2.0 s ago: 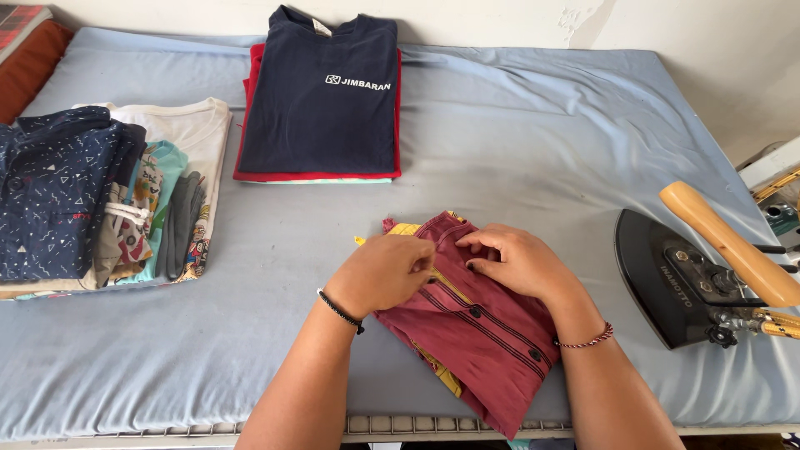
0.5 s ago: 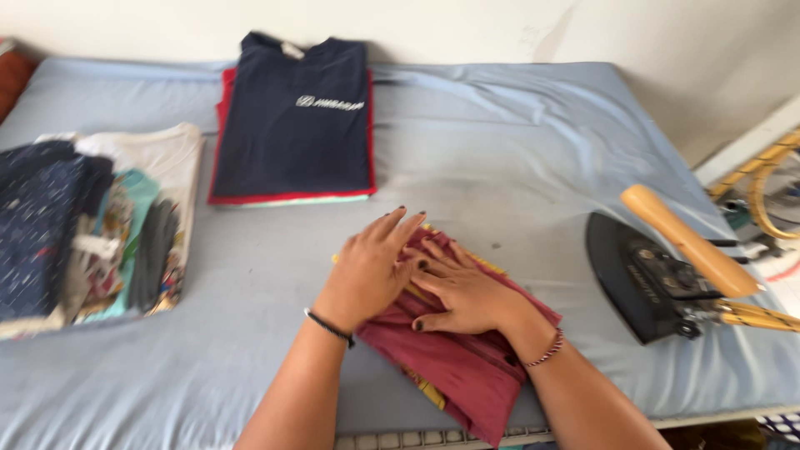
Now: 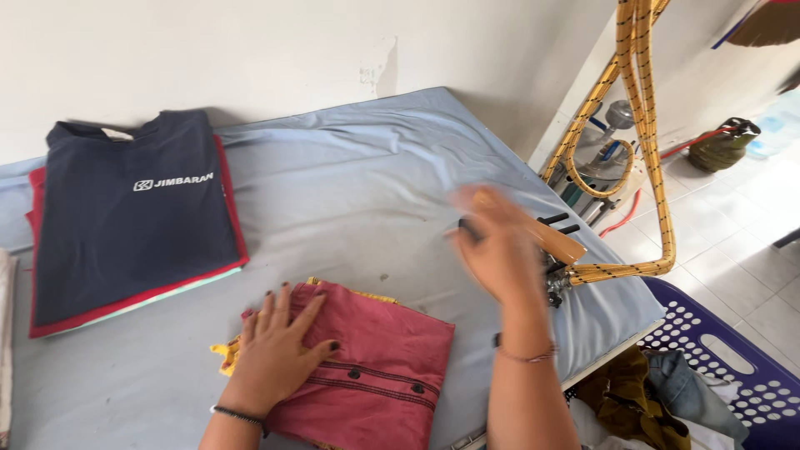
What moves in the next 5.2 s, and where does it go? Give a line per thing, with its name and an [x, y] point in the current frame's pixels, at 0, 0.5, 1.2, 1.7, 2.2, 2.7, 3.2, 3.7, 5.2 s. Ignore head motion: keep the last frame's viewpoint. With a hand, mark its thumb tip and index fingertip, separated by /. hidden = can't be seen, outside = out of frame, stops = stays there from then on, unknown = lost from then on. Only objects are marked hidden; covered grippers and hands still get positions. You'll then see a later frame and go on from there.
maroon shirt with yellow trim: [352, 369] [327, 371] [286, 390] [271, 399] [264, 415] [252, 424] [255, 421] [252, 420] [217, 444]
black steam iron with wooden handle: [519, 250] [514, 277] [448, 317] [374, 321] [365, 327] [353, 316] [347, 315] [341, 300] outside
left hand: [332, 346]/[320, 291] [316, 324]/[298, 287] [313, 316]/[298, 293] [308, 311]/[302, 289] [300, 313]/[299, 284] [310, 336]/[293, 270] [311, 340]/[294, 268] [313, 338]/[291, 265] [303, 366]/[295, 356]
right hand: [454, 240]/[461, 208] [509, 259]/[514, 222] [477, 289]/[482, 250] [387, 297]/[391, 269] [380, 302]/[375, 273] [366, 292]/[366, 268] [360, 292]/[362, 263] [346, 278]/[356, 252] [404, 447]/[393, 388]

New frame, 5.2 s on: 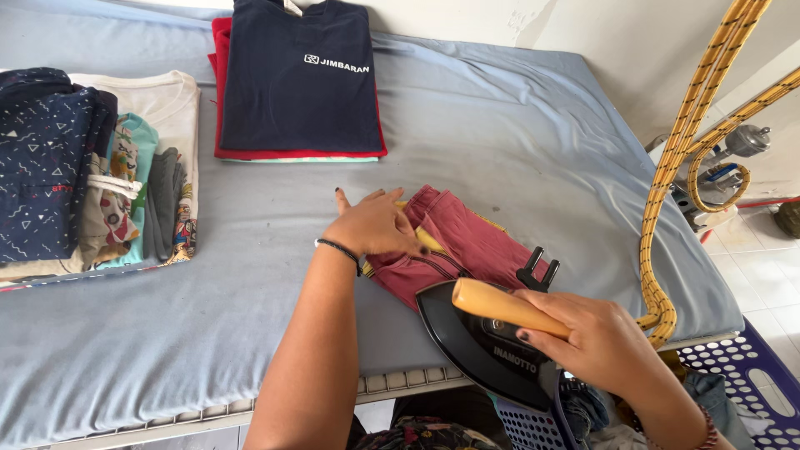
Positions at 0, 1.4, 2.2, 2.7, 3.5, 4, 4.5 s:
maroon shirt with yellow trim: [450, 254] [433, 250] [409, 215] [448, 297] [448, 297] [448, 297] [452, 263]
black steam iron with wooden handle: [500, 337] [484, 342] [463, 279] [450, 259] [419, 230] [395, 214] [504, 208]
left hand: [415, 257]/[405, 247] [411, 232]/[408, 233] [393, 192]/[399, 174] [385, 190]/[387, 170] [357, 157]/[357, 145] [338, 163]/[321, 128] [411, 184]/[414, 164]
right hand: [521, 335]/[521, 289] [506, 331]/[505, 274] [481, 262]/[483, 227] [460, 238]/[462, 210] [418, 205]/[421, 180] [389, 182]/[400, 165] [535, 182]/[547, 142]

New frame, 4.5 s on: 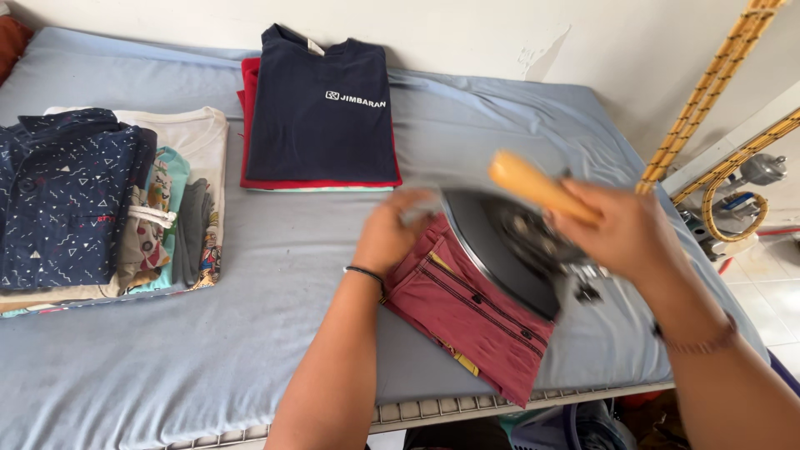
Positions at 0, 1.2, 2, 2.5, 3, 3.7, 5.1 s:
maroon shirt with yellow trim: [469, 302] [472, 284] [486, 287] [483, 286] [493, 278] [503, 303] [506, 389]
black steam iron with wooden handle: [519, 240] [509, 270] [488, 252] [517, 271] [484, 213] [513, 202] [513, 202]
left hand: [426, 215]/[429, 195] [434, 269]/[428, 199] [432, 272]/[419, 197] [432, 271]/[425, 199] [434, 266]/[431, 200] [444, 260]/[425, 241] [411, 358]/[371, 286]
right hand: [550, 215]/[560, 176] [526, 251]/[524, 221] [507, 235]/[505, 208] [536, 252]/[536, 224] [498, 188]/[499, 166] [528, 278]/[543, 257] [493, 304]/[511, 300]

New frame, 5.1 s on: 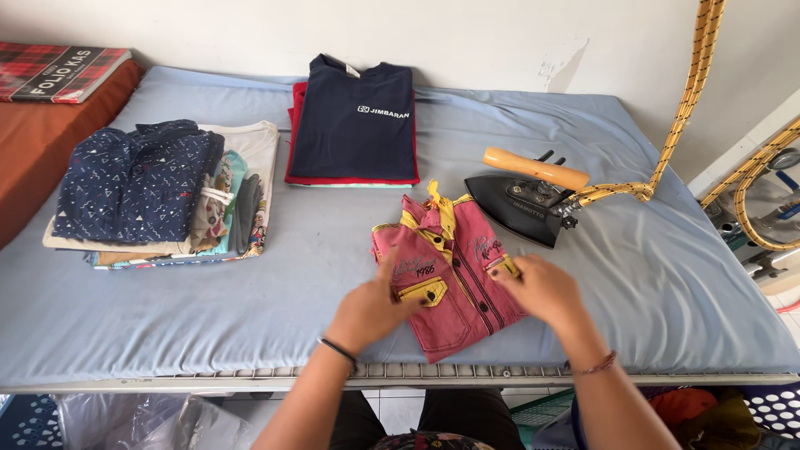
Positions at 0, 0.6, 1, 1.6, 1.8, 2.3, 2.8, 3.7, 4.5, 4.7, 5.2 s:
maroon shirt with yellow trim: [452, 273] [466, 288] [438, 214] [423, 270] [425, 262] [426, 259] [426, 259] [427, 259] [415, 261] stops
black steam iron with wooden handle: [525, 198] [525, 198] [525, 198] [525, 198] [525, 198] [525, 198] [525, 198] [519, 190] [465, 252] [460, 235] [465, 243]
left hand: [417, 304]/[387, 247] [405, 256]/[409, 232] [377, 207]/[378, 191] [382, 217]/[366, 212] [375, 212]/[365, 206] [424, 225]/[420, 215] [416, 233]/[421, 210] [420, 231]/[422, 223] [415, 229]/[415, 206] [413, 229]/[415, 206] [406, 218]/[402, 173]
right hand: [495, 271]/[513, 270] [523, 258]/[508, 234] [493, 233]/[486, 212] [450, 225]/[461, 217] [454, 216]/[457, 198] [432, 228]/[431, 200] [463, 208]/[467, 185] [532, 170]/[538, 139] [483, 225]/[471, 194] [471, 209]/[464, 180] [479, 217]/[471, 186]

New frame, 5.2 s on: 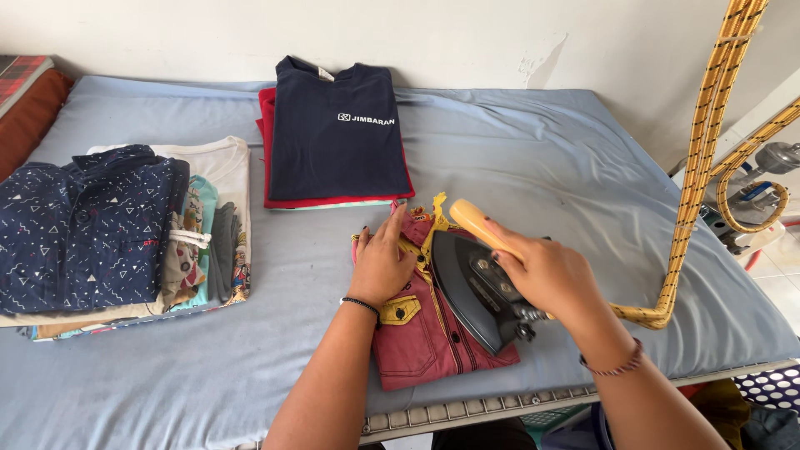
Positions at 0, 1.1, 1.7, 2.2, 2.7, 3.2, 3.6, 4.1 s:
black steam iron with wooden handle: [481, 281] [470, 257] [495, 308] [471, 282] [429, 314] [426, 324] [406, 301] [405, 301]
left hand: [411, 254]/[402, 204] [389, 240]/[375, 196] [364, 235]/[340, 198] [359, 238]/[352, 212] [355, 233]/[350, 212] stops
right hand: [500, 255]/[487, 220] [481, 229]/[473, 193] [516, 288]/[501, 250] [500, 259]/[486, 223] [443, 288]/[420, 254] [438, 303]/[410, 263] [414, 276]/[392, 239] [415, 276]/[393, 238]

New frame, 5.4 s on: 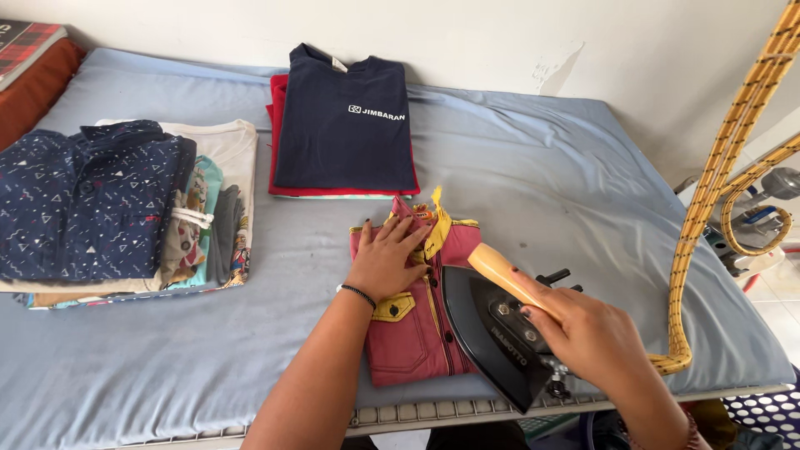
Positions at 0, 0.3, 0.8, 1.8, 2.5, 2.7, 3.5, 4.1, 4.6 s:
black steam iron with wooden handle: [502, 328] [483, 285] [489, 293] [481, 263] [480, 265] [480, 265] [474, 282] [459, 264] [462, 268]
left hand: [426, 270]/[427, 226] [423, 270]/[423, 227] [423, 268]/[421, 221] [418, 267]/[419, 221] [417, 267]/[417, 220] [415, 268]/[416, 221] [401, 263]/[411, 215] [400, 257]/[402, 225] [396, 261]/[397, 230]
right hand: [524, 310]/[507, 266] [503, 263]/[494, 227] [511, 272]/[501, 232] [497, 241]/[492, 202] [497, 240]/[490, 201] [496, 243]/[489, 203] [491, 265]/[476, 226] [469, 241]/[454, 207] [472, 244]/[458, 208]

